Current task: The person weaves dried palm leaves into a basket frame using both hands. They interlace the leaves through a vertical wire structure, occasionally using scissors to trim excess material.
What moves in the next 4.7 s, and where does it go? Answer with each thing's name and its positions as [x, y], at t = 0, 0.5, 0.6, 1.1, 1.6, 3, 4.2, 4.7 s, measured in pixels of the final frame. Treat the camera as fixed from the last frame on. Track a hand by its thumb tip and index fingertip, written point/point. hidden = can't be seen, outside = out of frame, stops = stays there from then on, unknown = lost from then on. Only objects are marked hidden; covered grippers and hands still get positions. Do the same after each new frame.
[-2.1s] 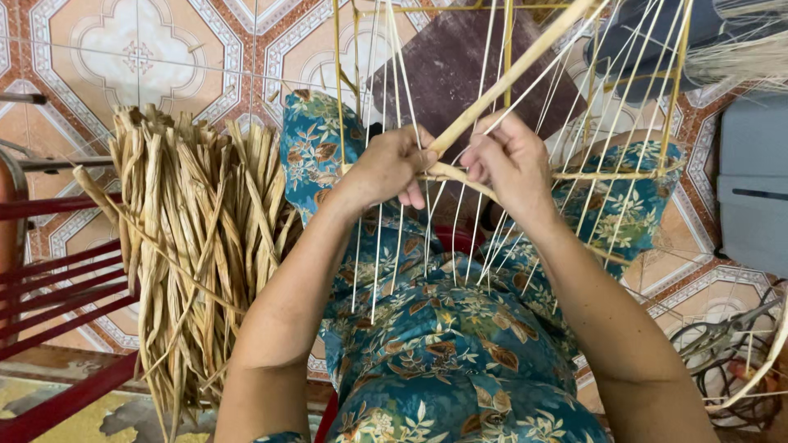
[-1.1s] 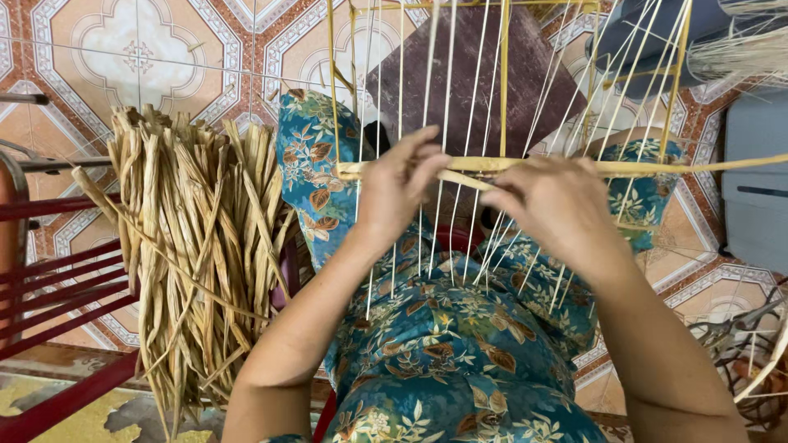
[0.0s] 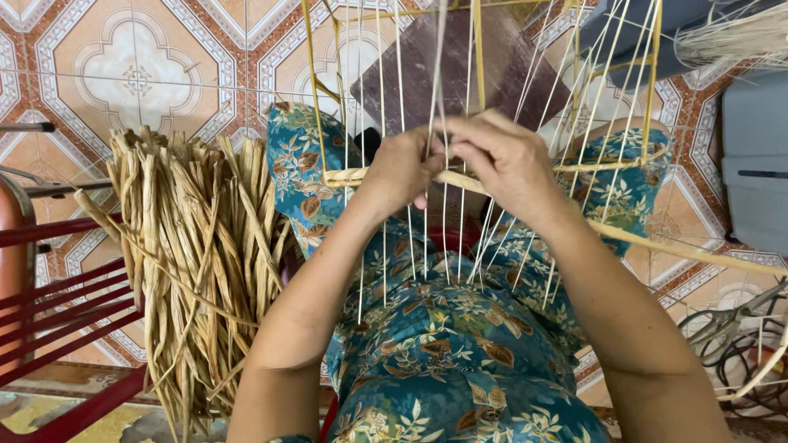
yellow wire basket frame with white stakes: [480, 108] [483, 109] [483, 107] [485, 107] [481, 104] [475, 108] [430, 124] [427, 126]
long dried leaf strand: [542, 207] [533, 208] [533, 207] [566, 155] [514, 80] [502, 186] [484, 222] [483, 220]
gray holder with thin reeds: [640, 34] [640, 34] [640, 34] [640, 34] [640, 34] [640, 34] [686, 1] [693, 32]
left hand: [442, 157]/[439, 161] [443, 139]/[450, 151] [434, 135]/[437, 136] [463, 171]/[464, 164] [454, 154]/[448, 153] [456, 149]/[462, 161] [394, 204]/[401, 206] [392, 208]/[400, 210]
right hand: [456, 147]/[448, 130] [486, 181]/[505, 174] [488, 175]/[508, 161] [494, 179]/[493, 172] [477, 153]/[480, 150] [524, 196]/[529, 196] [711, 8]/[671, 14] [690, 0]/outside

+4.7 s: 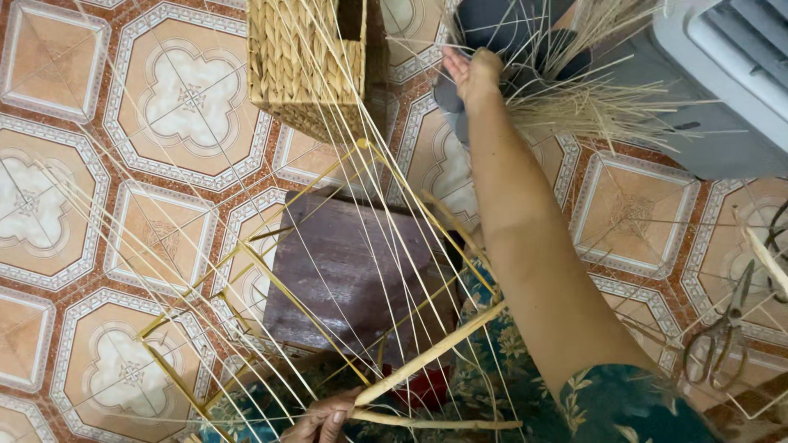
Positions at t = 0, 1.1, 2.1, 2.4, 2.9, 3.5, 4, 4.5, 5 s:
yellow wire basket frame with white stakes: [330, 308] [300, 359] [304, 353] [314, 327] [303, 337] [299, 353] [299, 346] [261, 410] [281, 399]
long dried leaf strand: [428, 354] outside outside outside outside outside outside outside outside
dried leaf strand: hidden hidden hidden hidden hidden hidden outside outside [607, 329]
gray holder with thin reeds: [505, 62] [427, 183] stops
left hand: [338, 409]/[347, 403] [311, 397]/[324, 391] [332, 391]/[328, 386] [332, 364]/[334, 369] [317, 387]/[310, 364] outside outside outside outside
right hand: [478, 53]/[467, 53] [400, 407]/[396, 382] [314, 367]/[300, 362] [342, 334]/[331, 311] [370, 337]/[371, 331] [440, 331]/[436, 309] [446, 346]/[437, 338] outside/[334, 412] [610, 316]/[601, 302]

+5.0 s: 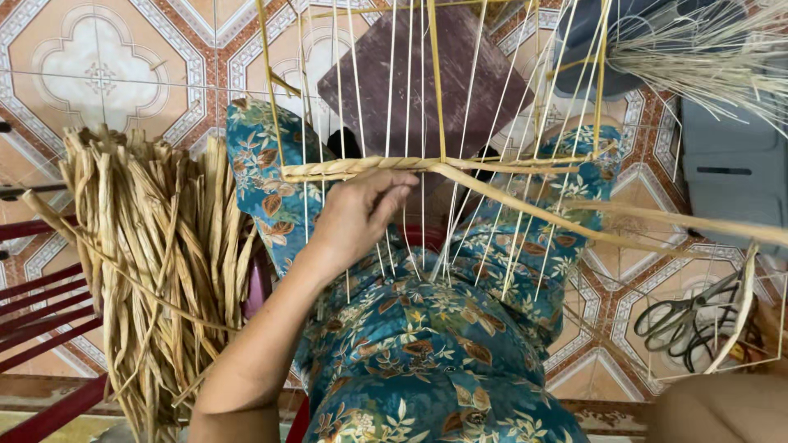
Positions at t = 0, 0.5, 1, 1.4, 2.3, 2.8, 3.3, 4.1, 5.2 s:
long dried leaf strand: [529, 209] [502, 253] [504, 239] [498, 234] [500, 236] [503, 238] [515, 185] [519, 202] [506, 63]
dried leaf strand: [689, 221] [548, 174] [581, 185] [582, 177] [576, 164] [577, 148] [576, 161] [578, 165] [522, 183]
left hand: [412, 194]/[419, 176] [454, 187]/[453, 181] [438, 151]/[436, 143] [435, 157]/[438, 148] [437, 149]/[437, 142] [432, 174]/[457, 139] [449, 174]/[464, 155] [448, 167]/[459, 168] [450, 146]/[448, 149]
right hand: [705, 209]/[701, 199] [545, 190]/[537, 185] [468, 160]/[469, 153] [455, 157]/[458, 153] [456, 155]/[454, 147] [476, 221]/[481, 212] [507, 195]/[510, 199] [574, 235]/[548, 203] [501, 122]/[499, 121]

